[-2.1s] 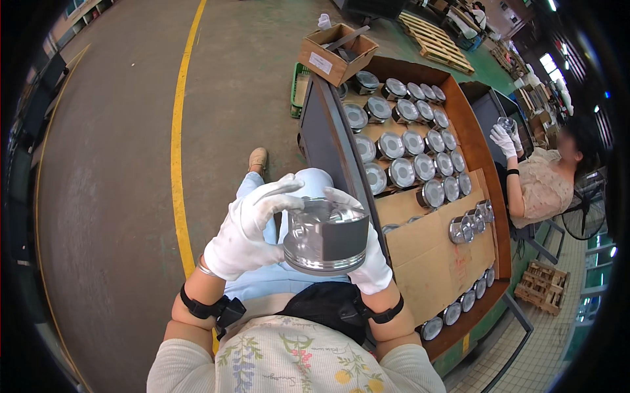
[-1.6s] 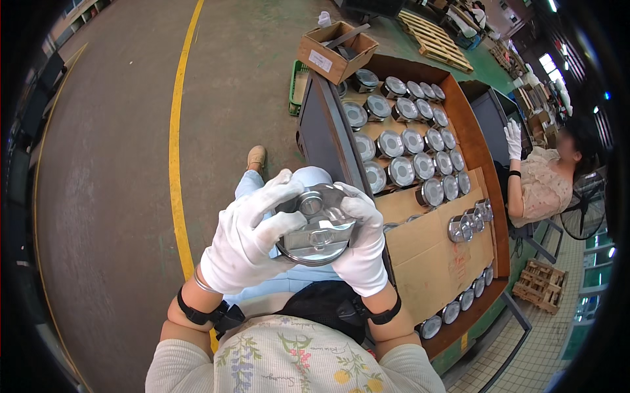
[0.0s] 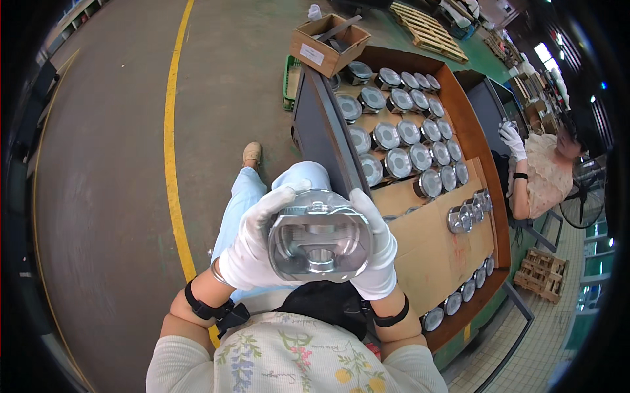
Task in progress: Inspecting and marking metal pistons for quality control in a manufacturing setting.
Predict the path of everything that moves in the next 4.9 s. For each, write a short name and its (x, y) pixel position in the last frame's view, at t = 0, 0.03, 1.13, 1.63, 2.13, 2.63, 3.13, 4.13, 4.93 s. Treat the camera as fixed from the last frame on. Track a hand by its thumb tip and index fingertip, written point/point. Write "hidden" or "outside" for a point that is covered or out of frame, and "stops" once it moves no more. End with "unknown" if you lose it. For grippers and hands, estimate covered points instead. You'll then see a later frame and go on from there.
metal piston: (320, 238) (320, 238) (421, 230) (431, 235) (441, 238) stops
metal piston: (428, 184) (428, 184) (428, 184) (428, 184) (428, 184) (425, 182) (418, 188) (319, 132) (309, 131)
left hand: (319, 275)/(287, 192) (319, 277)/(289, 192) (319, 258)/(390, 216) (381, 216)/(419, 194) (412, 210)/(425, 192) (443, 229)/(441, 216) (446, 295)/(444, 285) (293, 108)/(297, 119) (257, 112)/(295, 118)
right hand: (324, 244)/(353, 198) (327, 243)/(354, 198) (430, 238)/(420, 246) (436, 241)/(430, 246) (427, 199)/(428, 200) (409, 188)/(430, 179) (401, 196)/(423, 184) (311, 180)/(344, 81) (333, 148)/(333, 125)

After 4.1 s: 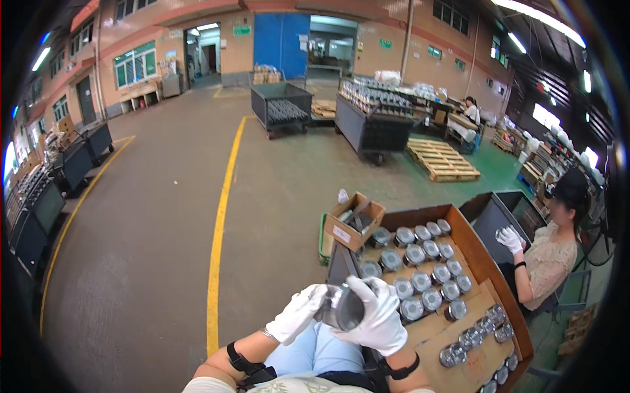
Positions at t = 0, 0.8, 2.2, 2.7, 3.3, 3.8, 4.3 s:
metal piston: (340, 307) (335, 300) (352, 310) (353, 309) (356, 304) (367, 308) (369, 306)
left hand: (326, 291)/(329, 293) (303, 284)/(327, 287) (332, 326)/(342, 297) (348, 336)/(350, 289) (339, 315)/(347, 298) (347, 323)/(350, 284) (351, 345)/(356, 292)
right hand: (336, 329)/(353, 280) (350, 311)/(352, 294) (359, 322)/(367, 299) (344, 329)/(361, 299) (347, 319)/(374, 295) (353, 323)/(384, 302) (400, 303)/(386, 295)

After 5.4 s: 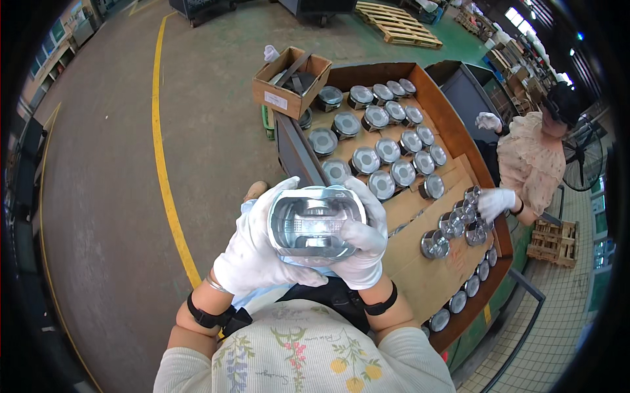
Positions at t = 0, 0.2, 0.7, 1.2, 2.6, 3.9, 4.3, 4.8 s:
metal piston: (316, 225) (316, 229) (316, 247) (329, 247) (365, 291) (373, 278) (374, 278) (364, 291)
left hand: (320, 284)/(295, 188) (324, 283)/(299, 193) (314, 275)/(293, 201) (321, 278)/(306, 209) (338, 301)/(375, 238) (340, 314)/(372, 233) (325, 262)/(340, 210) (331, 267)/(347, 219)
right hand: (311, 234)/(339, 218) (311, 243)/(334, 224) (320, 238)/(346, 203) (339, 232)/(358, 200) (409, 290)/(418, 273) (376, 260)/(358, 240) (365, 267)/(357, 244) (388, 262)/(350, 253)

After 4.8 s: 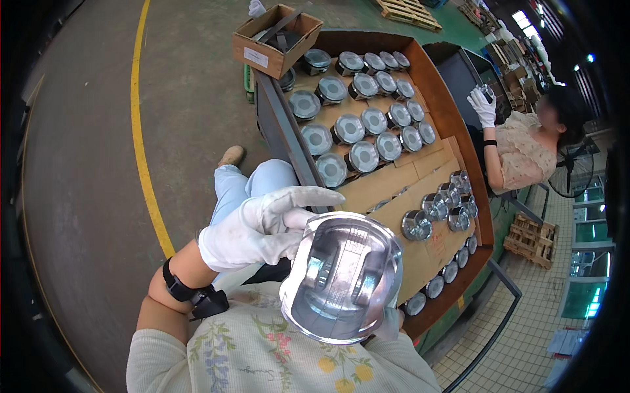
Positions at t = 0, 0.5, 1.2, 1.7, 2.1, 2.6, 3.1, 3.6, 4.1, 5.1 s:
metal piston: (342, 277) (333, 288) (335, 277) (318, 252) (296, 229) (223, 198) (199, 196) (202, 184) (187, 178) (154, 191)
left hand: (304, 249)/(327, 191) (299, 259)/(336, 201) (299, 241)/(332, 195) (278, 221)/(300, 175) (244, 209)/(268, 162) (178, 171)/(226, 162) (160, 178)/(205, 168) (173, 171)/(208, 162) (164, 160)/(172, 162) (102, 206)/(167, 146)
right hand: (371, 245)/(327, 230) (349, 332)/(318, 282) (330, 247)/(327, 251) (334, 292)/(338, 224) (328, 250)/(337, 198) (242, 187)/(255, 184) (316, 32)/(321, 33) (316, 52)/(318, 44) (309, 50)/(316, 43) (253, 69)/(260, 97)

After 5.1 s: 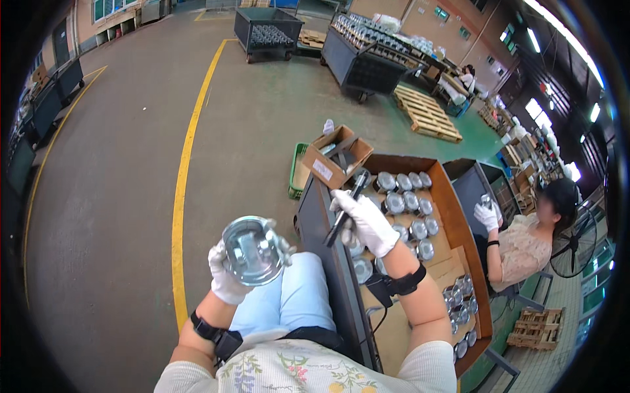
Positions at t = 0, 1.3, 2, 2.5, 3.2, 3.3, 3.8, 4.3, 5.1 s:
metal piston: (253, 251) (289, 288) (296, 288) (321, 269) outside outside outside hidden hidden
black marker pen: (345, 209) (362, 308) (347, 307) (338, 288) outside outside (458, 359) (401, 321) (381, 208)
left hand: (214, 245)/(272, 224) (250, 273)/(310, 253) (268, 271)/(313, 244) (302, 246)/(334, 248) (367, 304)/(344, 322) (365, 300)/(342, 319) (357, 261)/(349, 293) (347, 248)/(340, 295) (285, 233)/(300, 257)
right hand: (340, 190)/(337, 209) (333, 297)/(343, 299) (309, 298)/(312, 287) (328, 316)/(328, 311) outside outside (467, 347)/(461, 346) (408, 302)/(398, 316) (372, 193)/(368, 200)

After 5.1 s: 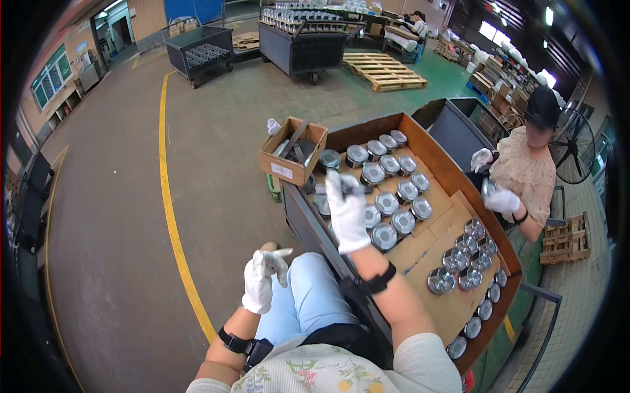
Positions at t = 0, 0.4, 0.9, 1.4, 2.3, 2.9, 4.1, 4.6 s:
metal piston: (403, 222) (403, 222) (382, 234) (391, 236) (311, 265) (316, 269) (330, 281) (342, 282)
left hand: (254, 252)/(281, 268) (251, 267)/(269, 282) (271, 268)/(281, 283) (287, 274)/(293, 287) (289, 268)/(296, 254) (292, 275)/(288, 256) (328, 304)/(319, 262) (318, 291)/(319, 257)
right hand: (328, 179)/(329, 186) (330, 182)/(330, 169) (372, 240)/(388, 225) (378, 242)/(400, 227) (314, 303)/(342, 242) (319, 297)/(339, 270) (328, 284)/(337, 251) (346, 273)/(347, 234)

